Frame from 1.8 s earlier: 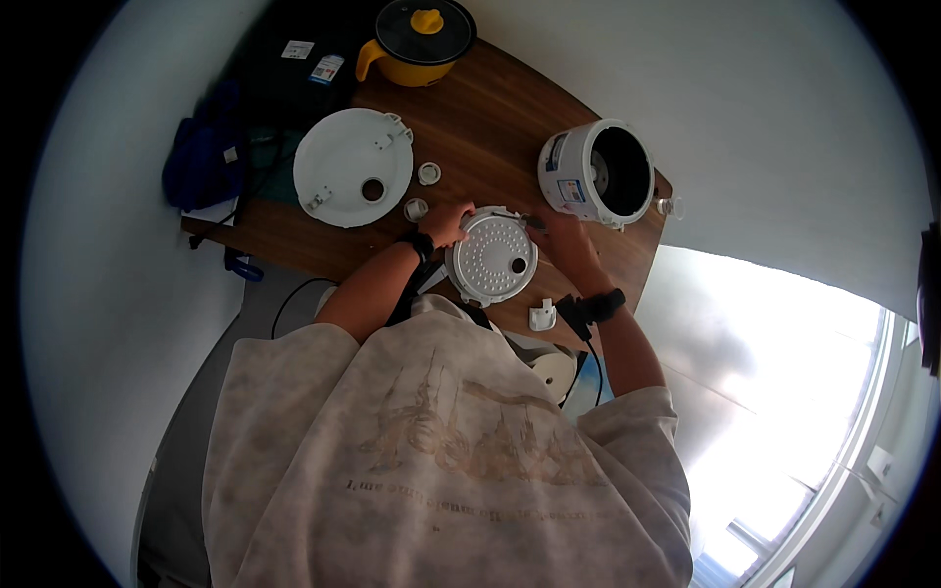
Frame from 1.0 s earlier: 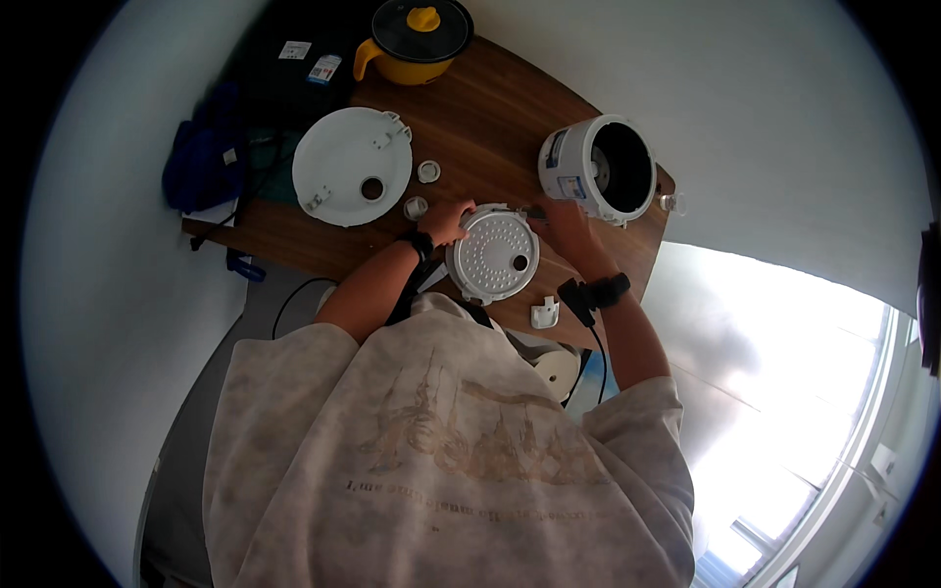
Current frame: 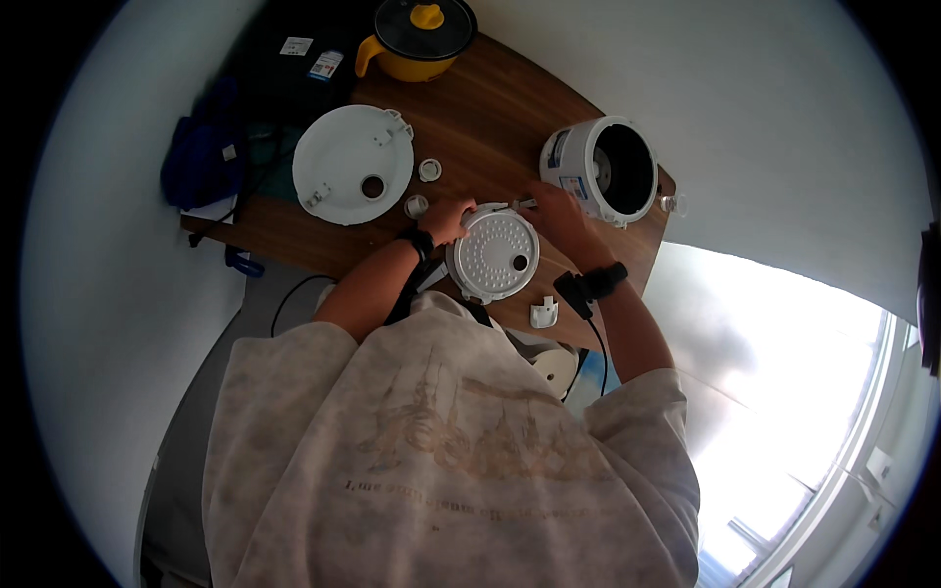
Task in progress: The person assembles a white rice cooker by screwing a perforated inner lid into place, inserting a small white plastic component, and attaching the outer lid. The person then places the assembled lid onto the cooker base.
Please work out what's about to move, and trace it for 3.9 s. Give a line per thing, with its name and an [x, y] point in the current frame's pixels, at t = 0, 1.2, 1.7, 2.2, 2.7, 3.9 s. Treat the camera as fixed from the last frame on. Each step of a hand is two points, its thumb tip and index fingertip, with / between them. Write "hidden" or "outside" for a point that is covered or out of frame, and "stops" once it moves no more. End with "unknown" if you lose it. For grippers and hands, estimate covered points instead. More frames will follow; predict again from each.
screwdriver with gray and white handle: [522, 204] [520, 204] [520, 205] [522, 202] [532, 210] [519, 256]
left hand: [467, 235]/[472, 213] [469, 234]/[473, 211] [468, 234]/[473, 213] [466, 233]/[471, 211] [470, 231]/[474, 209] [362, 258]/[363, 242]
right hand: [521, 210]/[529, 197] [527, 205]/[535, 185] [518, 204]/[536, 202] [526, 212]/[530, 194] [524, 194]/[547, 201] [515, 269]/[527, 263]

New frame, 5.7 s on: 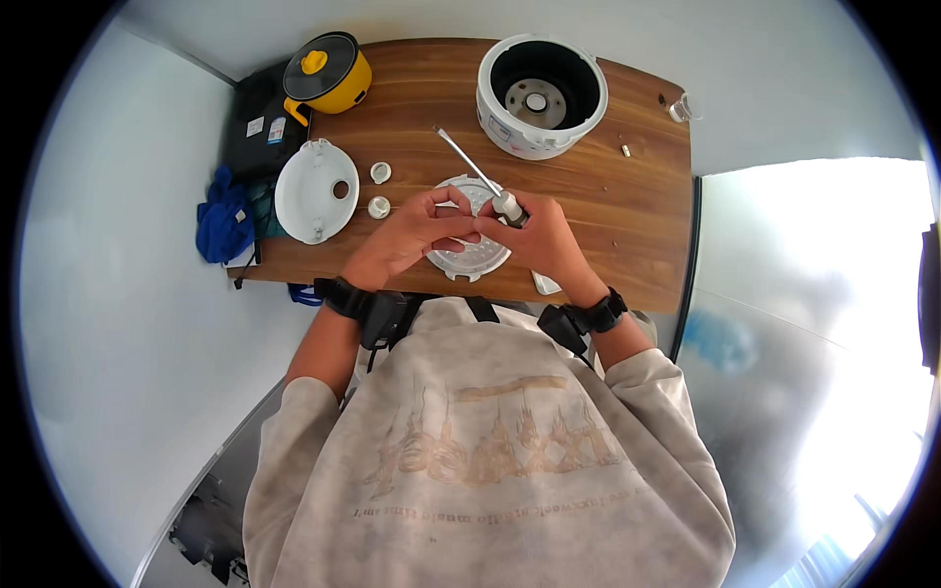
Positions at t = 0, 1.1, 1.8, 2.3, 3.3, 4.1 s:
perforated round inner lid: [468, 228] [468, 229] [467, 216] [464, 201] [460, 189] [460, 189]
screwdriver with gray and white handle: [501, 200] [529, 243] [501, 257] [515, 230] [502, 223] [499, 221]
left hand: [468, 219]/[468, 215] [465, 267]/[494, 240] [457, 252]/[492, 218] [462, 238]/[487, 200] [465, 234]/[488, 194] [464, 231]/[487, 191]
right hand: [478, 227]/[487, 218] [522, 257]/[529, 256] [498, 266]/[507, 261] [501, 241]/[507, 240] [494, 234]/[507, 233] [494, 231]/[505, 229]

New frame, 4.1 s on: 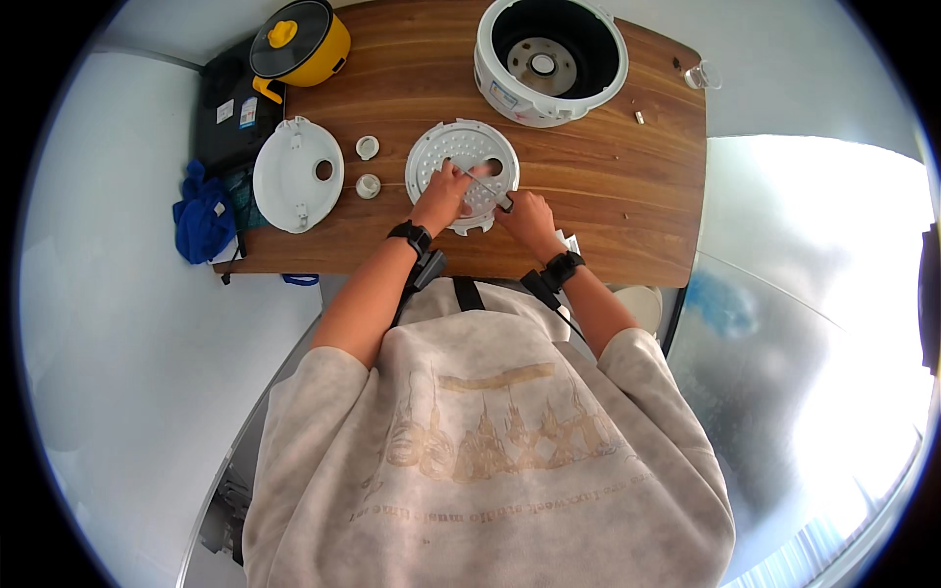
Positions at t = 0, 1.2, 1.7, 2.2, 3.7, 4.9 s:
screwdriver with gray and white handle: [500, 198] [501, 195] [499, 196] [502, 194] [543, 221] [538, 217]
left hand: [463, 211]/[487, 168] [463, 207]/[488, 164] [462, 207]/[488, 163] [464, 203]/[490, 166] [470, 213]/[494, 203] [471, 212]/[494, 204]
right hand: [495, 210]/[506, 206] [497, 209]/[504, 197] [497, 211]/[502, 195] [497, 208]/[505, 196] [558, 237]/[551, 220] [553, 234]/[545, 217]

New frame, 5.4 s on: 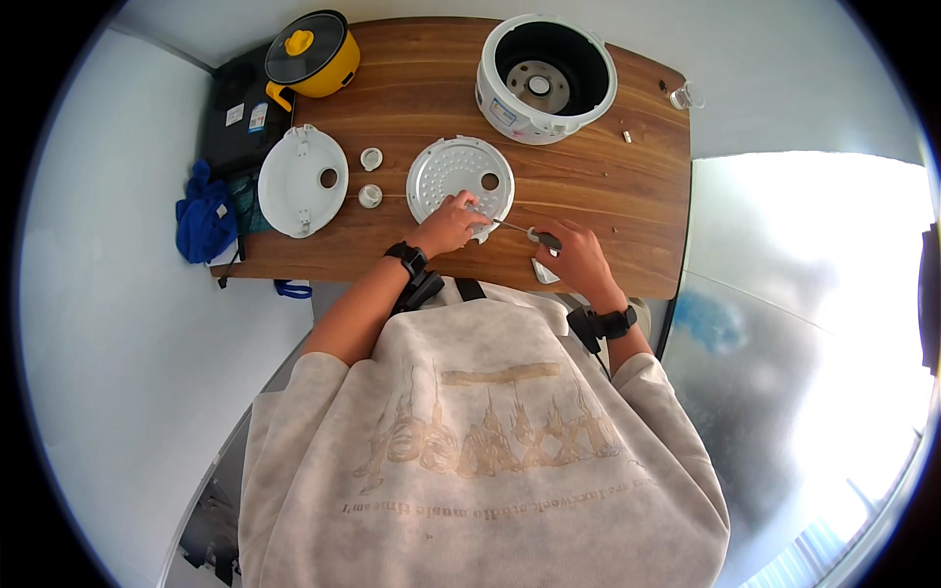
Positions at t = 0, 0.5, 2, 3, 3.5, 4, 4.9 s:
screwdriver with gray and white handle: [532, 232] [532, 232] [530, 225] [529, 229] [528, 229] [525, 228] [514, 215]
left hand: [467, 232]/[489, 224] [468, 232]/[489, 224] [482, 227]/[493, 222] [486, 220]/[487, 218] stops
right hand: [545, 248]/[539, 231] [543, 248]/[537, 230] [544, 237]/[526, 220] [544, 242]/[533, 227] [543, 243]/[532, 227] [538, 241]/[528, 226] [527, 226]/[516, 205]

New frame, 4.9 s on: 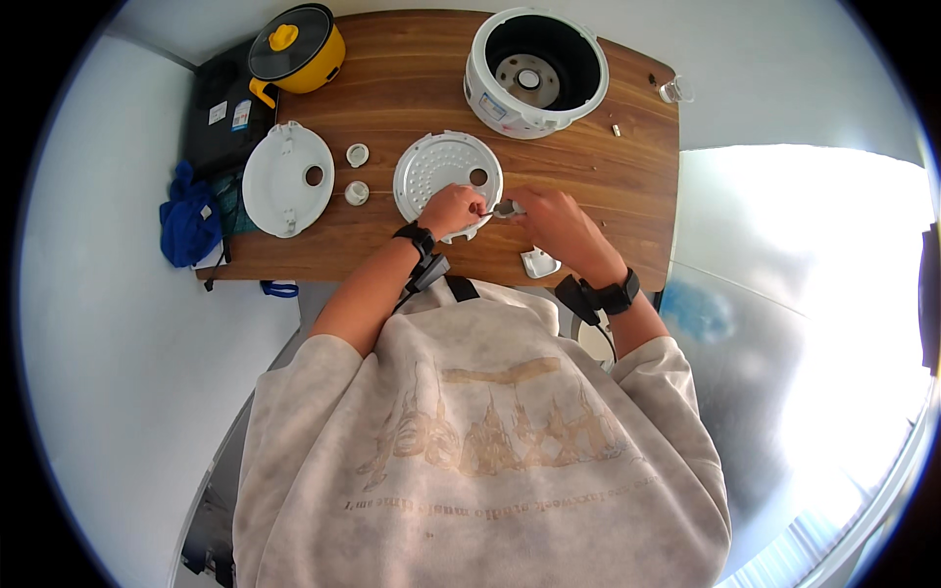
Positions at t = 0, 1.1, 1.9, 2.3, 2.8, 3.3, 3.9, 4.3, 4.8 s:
screwdriver with gray and white handle: [506, 209] [517, 198] [518, 218] [516, 217] [514, 220] [505, 224] [505, 227] [513, 233] [522, 239]
right hand: [519, 221]/[507, 199] [519, 207]/[527, 189] [531, 228]/[534, 209] [532, 228]/[529, 210] [529, 235]/[521, 217] [515, 236]/[514, 221] [511, 231]/[511, 216] [521, 240]/[521, 224] [530, 249]/[532, 236]

